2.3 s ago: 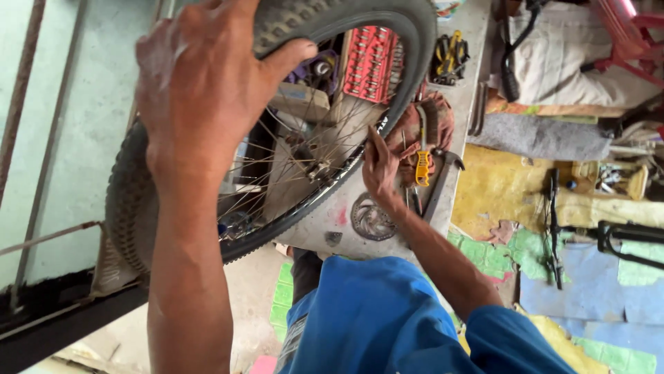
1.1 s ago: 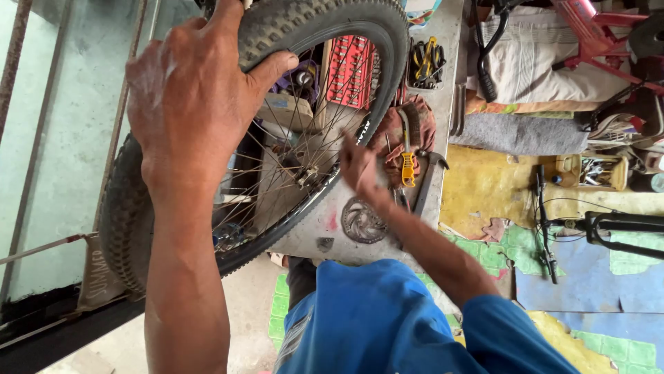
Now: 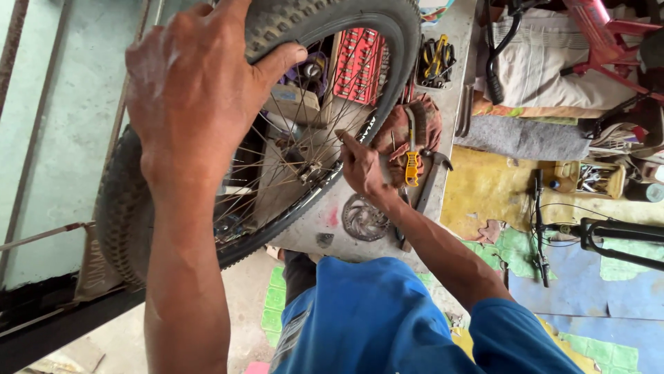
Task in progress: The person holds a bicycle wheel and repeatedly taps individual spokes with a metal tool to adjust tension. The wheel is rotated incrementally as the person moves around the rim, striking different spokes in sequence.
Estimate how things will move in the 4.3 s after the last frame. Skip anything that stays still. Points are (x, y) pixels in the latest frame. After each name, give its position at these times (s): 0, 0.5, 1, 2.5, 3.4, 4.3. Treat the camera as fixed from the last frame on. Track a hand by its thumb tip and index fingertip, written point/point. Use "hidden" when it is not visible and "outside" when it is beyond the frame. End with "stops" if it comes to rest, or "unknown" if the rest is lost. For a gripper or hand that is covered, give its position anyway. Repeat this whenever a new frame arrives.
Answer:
bicycle wheel with knobby black tire: (268, 135) (269, 133) (268, 132) (278, 142) (280, 142) (276, 136)
small brownish hand tool: (341, 136) (341, 134) (340, 138) (392, 54) (348, 140) (392, 92)
left hand: (297, 52)/outside (294, 53)/outside (288, 51)/outside (211, 178)/(164, 140) (335, 75)/(294, 3) (327, 58)/outside
right hand: (354, 142)/(344, 128) (348, 143)/(344, 122) (344, 158)/(340, 132) (398, 71)/(389, 59) (350, 150)/(345, 130) (391, 114)/(383, 99)

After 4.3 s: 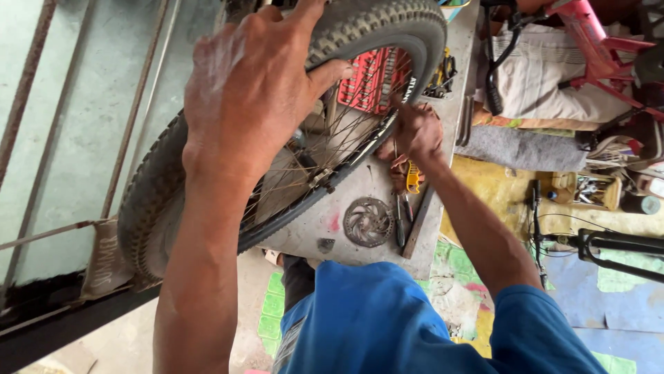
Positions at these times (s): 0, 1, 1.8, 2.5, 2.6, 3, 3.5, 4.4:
small brownish hand tool: (395, 101) (392, 105) (355, 137) (336, 156) (333, 157) (334, 156) (334, 152) (343, 151)
left hand: (338, 66)/outside (341, 61)/outside (344, 55)/outside (350, 56)/outside (345, 58)/outside (343, 61)/outside (347, 60)/outside (348, 56)/outside
right hand: (394, 122)/(386, 107) (390, 123)/(384, 101) (365, 147)/(352, 132) (343, 165)/(340, 149) (339, 168)/(334, 152) (347, 165)/(334, 150) (338, 163)/(330, 165) (343, 168)/(344, 156)

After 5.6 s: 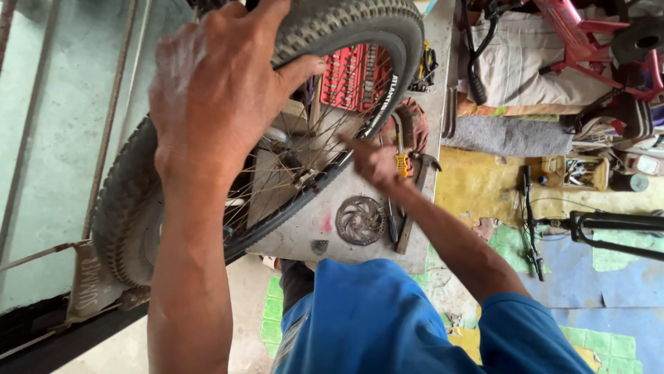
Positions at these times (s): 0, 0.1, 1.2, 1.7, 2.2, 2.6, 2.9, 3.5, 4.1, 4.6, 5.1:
bicycle wheel with knobby black tire: (267, 135) (268, 138) (264, 136) (261, 136) (264, 137) (261, 135) (260, 134) (263, 131) (258, 135) (255, 161) (272, 150)
small brownish hand tool: (341, 138) (362, 114) (330, 147) (336, 138) (380, 100) (346, 137) (364, 114) (353, 131) (326, 150) (362, 113) (363, 82)
left hand: (314, 66)/outside (313, 63)/outside (313, 65)/outside (305, 56)/outside (308, 64)/outside (299, 67)/outside (301, 65)/outside (305, 58)/outside (303, 69)/outside (297, 102)/(254, 27) (193, 181)/(163, 144)
right hand: (358, 150)/(342, 133) (369, 135)/(354, 116) (341, 156)/(330, 136) (352, 145)/(340, 128) (383, 102)/(377, 97) (341, 153)/(338, 138) (369, 131)/(357, 111) (359, 141)/(350, 119) (337, 166)/(322, 151) (370, 117)/(369, 116) (375, 92)/(359, 82)

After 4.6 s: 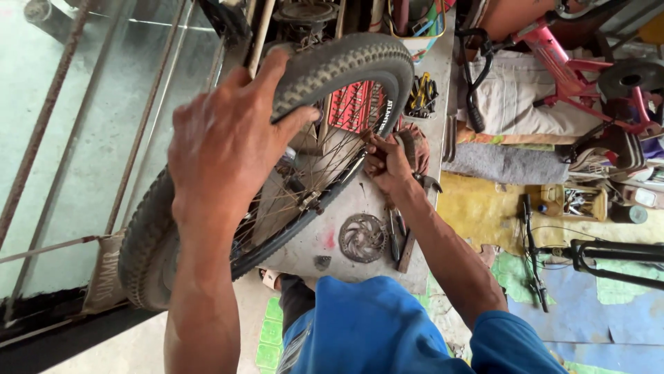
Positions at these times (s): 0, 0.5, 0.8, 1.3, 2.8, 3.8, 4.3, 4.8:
bicycle wheel with knobby black tire: (272, 166) (286, 160) (280, 160) (299, 150) (289, 143) stops
small brownish hand tool: (367, 135) (369, 106) (368, 106) (358, 166) (363, 152) (397, 122) (395, 121) (383, 130)
left hand: (312, 115)/(279, 50) (212, 184)/(188, 150) (280, 134)/(230, 100) (339, 98)/(289, 65) (326, 81)/(277, 30) (335, 84)/(288, 30) (323, 82)/(274, 29) (329, 82)/(282, 18)
right hand: (375, 139)/(373, 138) (380, 115)/(366, 106) (377, 116)/(364, 106) (362, 177)/(351, 158) (366, 168)/(357, 149) (398, 133)/(393, 113) (401, 136)/(393, 114) (388, 145)/(382, 128)

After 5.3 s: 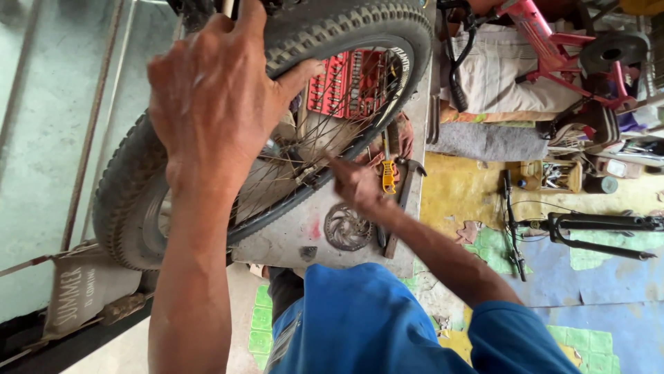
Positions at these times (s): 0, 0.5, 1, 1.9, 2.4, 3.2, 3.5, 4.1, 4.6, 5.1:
bicycle wheel with knobby black tire: (267, 137) (264, 139) (259, 140) (263, 140) (265, 144) (269, 154) (271, 163) (272, 150) (268, 155) (266, 142)
small brownish hand tool: (327, 156) (341, 142) (338, 142) (319, 152) (372, 108) (365, 124) (380, 120) (372, 67) (365, 65) (394, 84)
left hand: (311, 64)/outside (299, 70)/(239, 8) (304, 61)/outside (309, 64)/(248, 2) (306, 77)/(245, 38) (315, 102)/(249, 60) (312, 124)/(246, 86) (206, 169)/(161, 151) (245, 132)/(178, 95) (289, 91)/(229, 36)
right hand: (338, 159)/(330, 142) (346, 154)/(333, 142) (350, 158)/(335, 140) (332, 167)/(323, 143) (369, 128)/(365, 104) (371, 142)/(363, 126) (383, 118)/(379, 118) (386, 74)/(375, 74) (375, 75)/(358, 64) (398, 99)/(391, 81)

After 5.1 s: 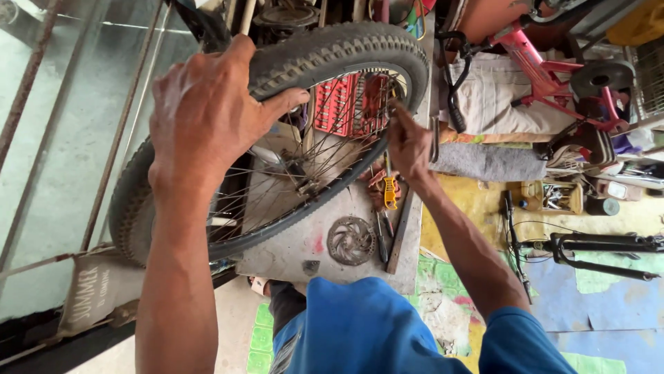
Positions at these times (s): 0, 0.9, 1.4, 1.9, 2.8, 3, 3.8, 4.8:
small brownish hand tool: (394, 105) (347, 140) (349, 142) (348, 142) (345, 142) (374, 108) (337, 163) (385, 120)
left hand: (298, 107)/(245, 59) (313, 84)/(264, 46) (317, 88)/(268, 52) (317, 87)/(267, 43) (313, 83)/(264, 41) (315, 83)/(267, 37) (307, 80)/(259, 23) (305, 85)/(257, 34)
right hand: (399, 118)/(392, 102) (356, 155)/(345, 137) (362, 155)/(350, 134) (369, 162)/(360, 140) (363, 153)/(350, 133) (383, 128)/(373, 108) (342, 179)/(340, 162) (374, 150)/(371, 123)

